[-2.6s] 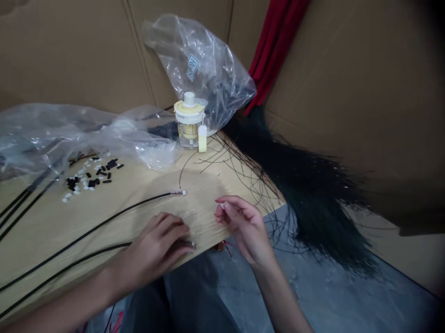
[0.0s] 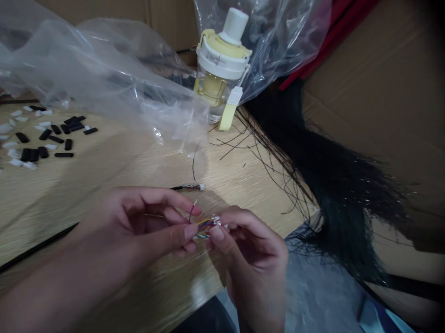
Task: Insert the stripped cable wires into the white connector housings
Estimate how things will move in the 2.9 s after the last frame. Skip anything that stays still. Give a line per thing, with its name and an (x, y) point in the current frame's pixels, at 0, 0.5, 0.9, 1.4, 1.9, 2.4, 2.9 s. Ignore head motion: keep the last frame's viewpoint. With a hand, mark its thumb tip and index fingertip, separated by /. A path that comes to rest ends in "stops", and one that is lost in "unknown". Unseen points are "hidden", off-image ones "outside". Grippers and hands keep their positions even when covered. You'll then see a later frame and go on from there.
black cable with stripped colored wires: (202, 228) (203, 224) (202, 221) (212, 224) (195, 235) (189, 237) hidden
white connector housing: (224, 227) (219, 228) (222, 230) (226, 232) (223, 241) (217, 236) (254, 216)
right hand: (201, 225)/(214, 224) (198, 225)/(209, 222) (199, 225)/(213, 225) (207, 228)/(215, 231) (205, 237)/(213, 240) (224, 231)/(214, 239) (245, 219)/(245, 200)

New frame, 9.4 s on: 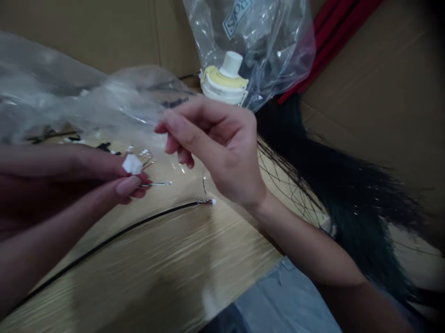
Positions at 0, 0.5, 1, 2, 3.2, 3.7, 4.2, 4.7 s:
black cable with stripped colored wires: hidden (113, 161) (116, 154) (120, 159) (120, 146) (118, 148) (117, 156) (116, 156)
white connector housing: hidden (92, 150) (74, 135) (96, 138) (96, 130) (84, 136) (86, 144) (122, 136)
right hand: (160, 120)/(162, 138) (110, 176)/(116, 139) (130, 138)/(140, 146) (124, 162)/(144, 144) (137, 143)/(138, 148) (131, 154)/(133, 136) (121, 181)/(119, 155) (127, 171)/(109, 170)

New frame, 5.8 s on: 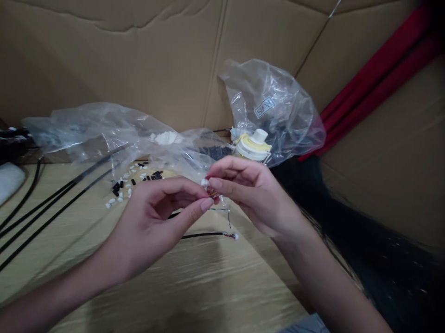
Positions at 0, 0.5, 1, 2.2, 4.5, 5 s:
black cable with stripped colored wires: (175, 215) (168, 159) (157, 157) (156, 151) hidden hidden
left hand: (211, 202)/(219, 206) (172, 171)/(185, 179) (172, 157)/(172, 143) (178, 164)/(178, 151) unknown
right hand: (204, 186)/(209, 176) (163, 151)/(151, 160) (89, 127)/(89, 125) (110, 146)/(124, 141) unknown

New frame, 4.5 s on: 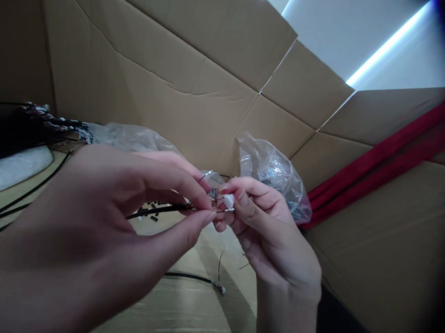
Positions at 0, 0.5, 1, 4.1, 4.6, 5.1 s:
white connector housing: (228, 202) (235, 198) (234, 195) hidden hidden (208, 191)

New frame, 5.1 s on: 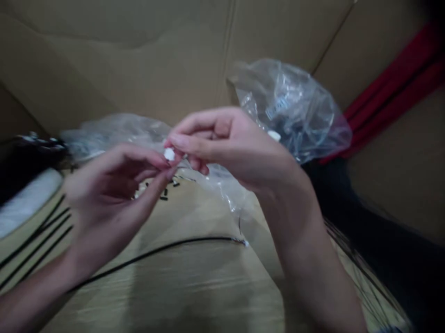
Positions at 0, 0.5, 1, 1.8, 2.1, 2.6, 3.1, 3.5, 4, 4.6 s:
black cable with stripped colored wires: hidden (112, 143) hidden (115, 148) (117, 149) (108, 148) hidden (97, 151) (116, 149) (119, 151)
white connector housing: (169, 154) (117, 117) (103, 104) (119, 117) (116, 129) (107, 124) hidden (112, 134) (128, 139) (138, 138)

